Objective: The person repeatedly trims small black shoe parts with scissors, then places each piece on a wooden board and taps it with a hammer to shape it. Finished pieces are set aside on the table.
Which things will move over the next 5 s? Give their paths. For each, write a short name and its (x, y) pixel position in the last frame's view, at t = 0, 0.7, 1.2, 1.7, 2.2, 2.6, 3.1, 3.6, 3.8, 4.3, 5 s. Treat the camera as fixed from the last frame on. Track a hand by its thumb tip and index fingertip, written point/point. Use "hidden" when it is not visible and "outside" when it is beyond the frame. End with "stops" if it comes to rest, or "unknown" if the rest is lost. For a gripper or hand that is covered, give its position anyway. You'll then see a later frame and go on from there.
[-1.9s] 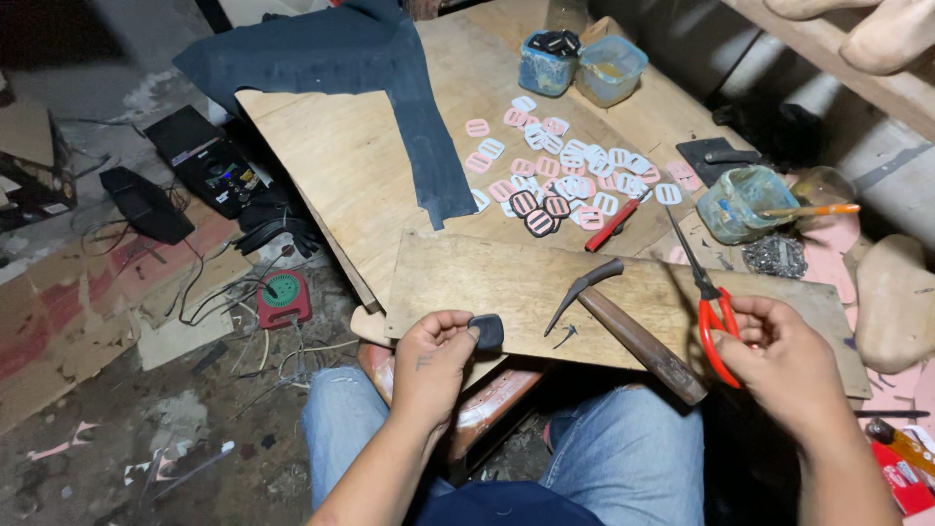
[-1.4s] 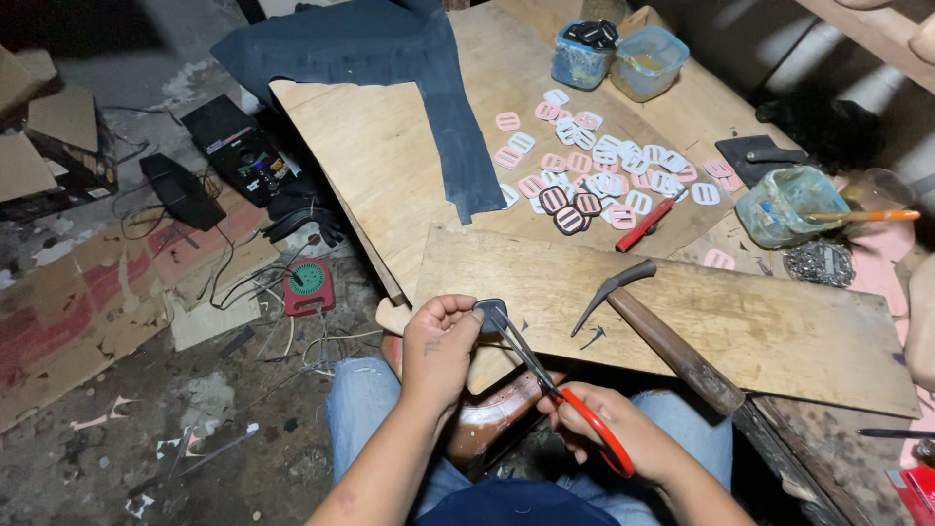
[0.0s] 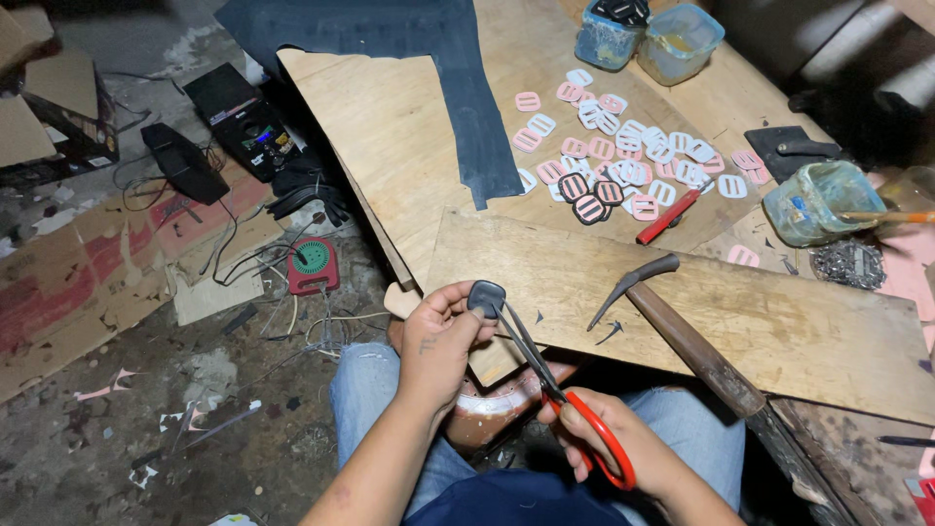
small black leather-covered buckle: (486, 300) (491, 314) (490, 319) (492, 303) (494, 312) (490, 314) (490, 297) (487, 312) (489, 314) (494, 306) (484, 316)
left hand: (480, 309)/(479, 289) (472, 299)/(487, 312) (475, 303)/(486, 319) (480, 308)/(484, 302) (472, 300)/(488, 308) (471, 301)/(486, 315) (479, 310)/(478, 290) (469, 299)/(480, 304) (471, 297)/(484, 307) (472, 298)/(486, 304) (464, 302)/(477, 310)
right hand: (560, 411)/(544, 422) (563, 411)/(548, 428) (552, 422)/(565, 430) (560, 415)/(545, 422) (570, 407)/(543, 428) (551, 419)/(548, 426) (560, 410)/(539, 424) (553, 416)/(543, 422) (552, 419)/(545, 423) (557, 409)/(543, 424) (554, 434)/(562, 443)

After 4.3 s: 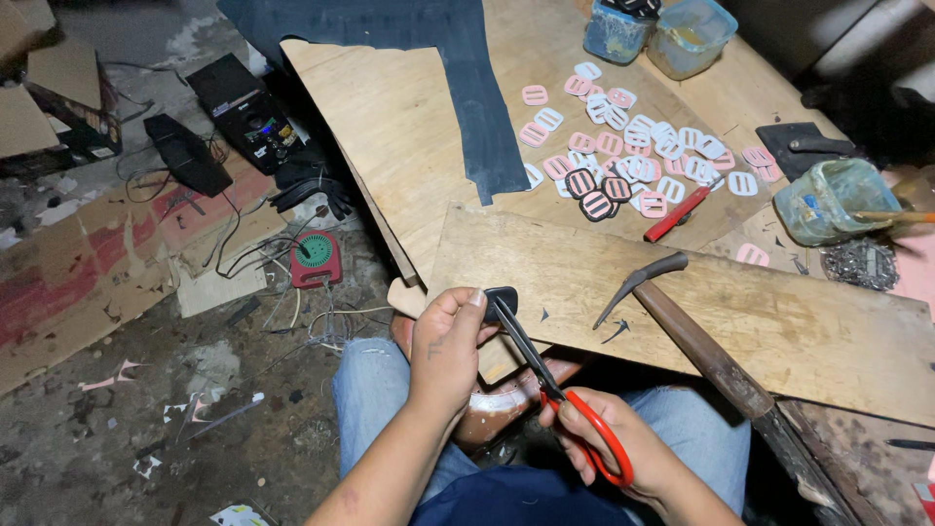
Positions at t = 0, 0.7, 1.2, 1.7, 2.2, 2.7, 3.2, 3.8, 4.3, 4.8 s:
small black leather-covered buckle: (500, 304) (489, 313) (495, 351) (517, 361) (545, 410) (552, 434) (554, 414) (561, 415) (557, 412) (548, 427)
red-handled scissors: (554, 390) (552, 402) (747, 218) (761, 222) stops
left hand: (478, 295)/(491, 301) (469, 299)/(482, 307) (489, 347)/(490, 333) (512, 368)/(514, 350) (544, 430)/(547, 397) (556, 454)/(556, 415) (559, 447)/(559, 411) (545, 427)/(556, 423) (547, 436)/(547, 425) (548, 442)/(542, 408)
right hand: (562, 408)/(548, 423) (559, 433)/(567, 443) (750, 245)/(785, 242) (691, 289)/(695, 276) (560, 412)/(560, 386) (571, 451)/(556, 426) (577, 423)/(565, 424) (587, 418)/(578, 413) (566, 423)/(569, 405) (566, 443)/(556, 424)

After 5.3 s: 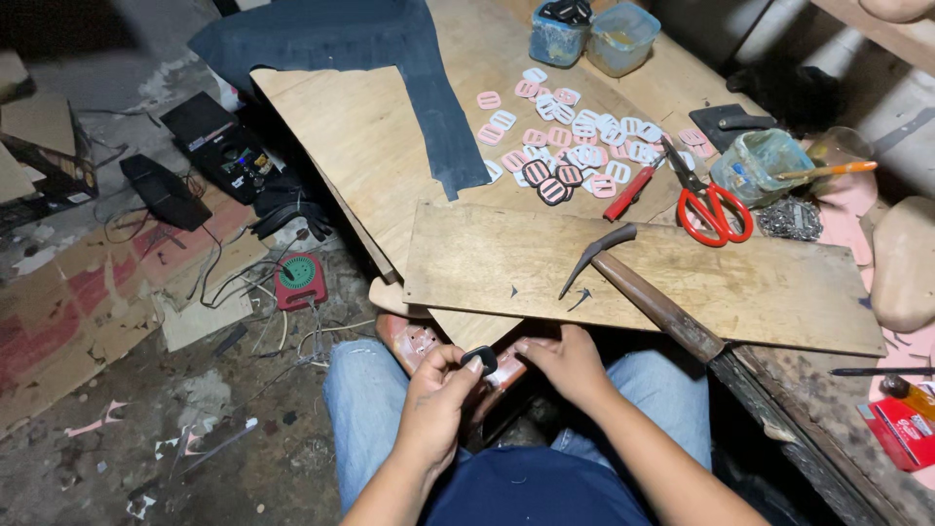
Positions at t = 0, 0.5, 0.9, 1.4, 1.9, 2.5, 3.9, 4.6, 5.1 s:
small black leather-covered buckle: (479, 361) (467, 352) (466, 350) (468, 330) (466, 323) (462, 328) (446, 461) (419, 451) (272, 516)
cobbler's hammer with wooden handle: (641, 292) (641, 292) (641, 292) (641, 292) (641, 292) (641, 292) (760, 367) (892, 355) (658, 449)
long wooden board: (637, 276) (637, 276) (637, 276) (637, 276) (637, 276) (637, 276) (641, 356) (671, 373) (580, 427)
wooden shoe last: hidden (514, 342) (529, 364) (583, 425) outside outside stops
left hand: (477, 365)/(470, 362) (460, 355)/(458, 352) (456, 349)/(457, 347) (458, 329)/(457, 326) (456, 319)/(454, 319) (458, 323)/(454, 326) (441, 464)/(433, 460) (408, 446)/(407, 445) (271, 502)/(280, 499)
right hand: (518, 342)/(528, 332) (504, 346)/(508, 330) (556, 383)/(564, 362) (667, 439)/(653, 410) outside outside (727, 400)/(733, 402) (774, 374)/(796, 379) (616, 496)/(638, 460)

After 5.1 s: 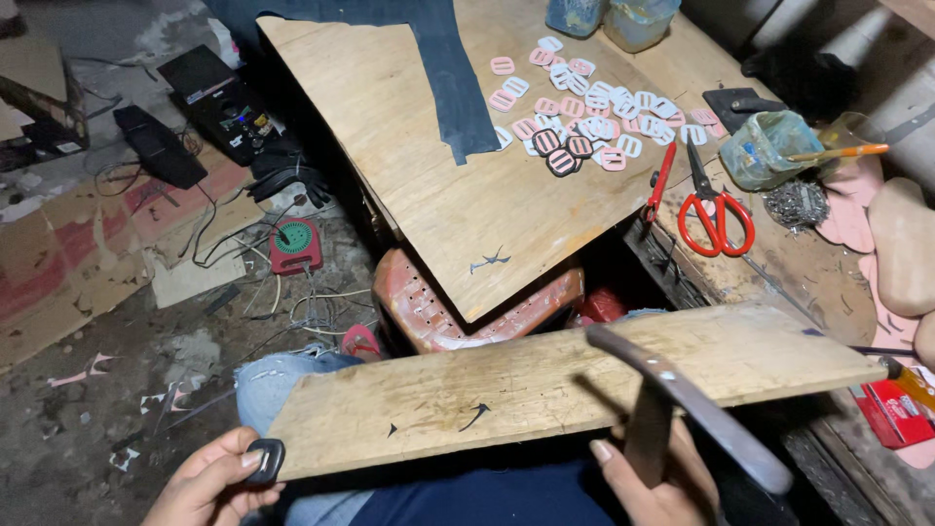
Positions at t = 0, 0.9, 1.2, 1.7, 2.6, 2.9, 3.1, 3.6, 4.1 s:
small black leather-covered buckle: (263, 460) (246, 392) (249, 424) (462, 356) (501, 331) (504, 330) (507, 325) (514, 321) (520, 322)
cobbler's hammer with wooden handle: (653, 413) (594, 327) (573, 345) (571, 351) (552, 374) (580, 345) (606, 362) (594, 383) (586, 371)
long wooden board: (577, 390) (457, 319) (467, 329) stops
left hand: (262, 447)/(272, 445) (244, 381)/(243, 391) (253, 415)/(237, 421) (454, 360)/(454, 351) (498, 352)/(491, 320) (501, 351)/(499, 321) (501, 339)/(503, 311) (505, 330)/(501, 305) (517, 341)/(516, 321)
right hand: (609, 457)/(632, 424) (576, 375)/(583, 360) (564, 385)/(570, 371) (578, 391)/(573, 394) (563, 407)/(567, 360) (591, 397)/(602, 352) (600, 407)/(612, 371) (577, 395)/(582, 371) (561, 374)/(569, 355)

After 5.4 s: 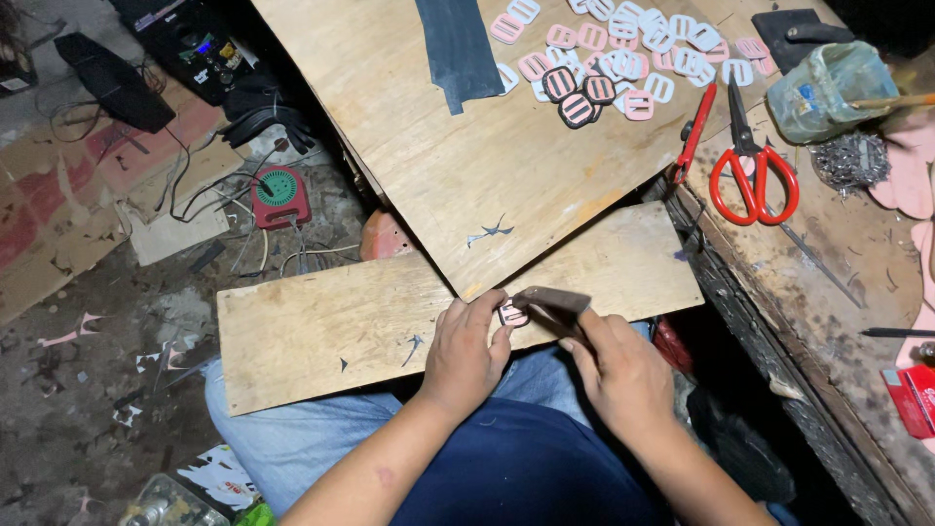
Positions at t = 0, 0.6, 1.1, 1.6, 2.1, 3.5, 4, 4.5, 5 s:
small black leather-covered buckle: (513, 311) (510, 312) (511, 316) (512, 320) (514, 315) (522, 318) (528, 325) (528, 336) (525, 341)
cobbler's hammer with wooden handle: (562, 317) (552, 322) (567, 336) (547, 318) (592, 331) (576, 405) (586, 404) (569, 416) (604, 395)
left hand: (507, 331)/(500, 295) (500, 335)/(499, 296) (499, 338)/(499, 299) (499, 337)/(497, 304) (516, 336)/(508, 316) (514, 326)/(518, 319) (512, 333)/(515, 324) (510, 342)/(521, 337) (515, 351)/(520, 325)
right hand: (566, 347)/(577, 308) (567, 358)/(572, 324) (574, 370)/(583, 342) (557, 348)/(560, 308) (588, 356)/(595, 328) (563, 406)/(562, 374) (567, 406)/(571, 378) (555, 412)/(552, 382) (573, 401)/(571, 378)

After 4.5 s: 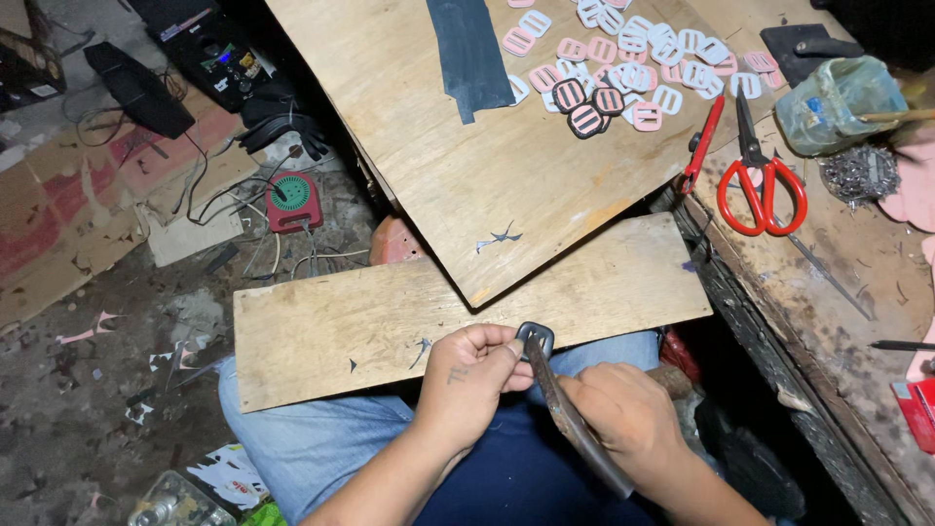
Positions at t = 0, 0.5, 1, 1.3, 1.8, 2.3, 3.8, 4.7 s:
small black leather-covered buckle: (535, 340) (531, 345) (529, 353) (528, 357) (530, 349) (546, 364) (530, 313) (531, 313)
cobbler's hammer with wooden handle: (574, 419) (609, 400) (602, 399) (589, 421) (583, 426) (576, 420) (597, 326) (572, 338)
left hand: (517, 346)/(527, 342) (521, 354)/(527, 329) (528, 362)/(527, 346) (533, 367)/(534, 356) (517, 351)/(523, 336) (531, 363)/(539, 352) (523, 358)/(533, 334) (514, 355)/(528, 334)
right hand: (560, 416)/(558, 385) (578, 405)/(577, 383) (572, 406)/(570, 394) (569, 418)/(569, 395) (562, 424)/(563, 405) (568, 414)/(569, 393) (586, 346)/(575, 299) (565, 355)/(558, 311)

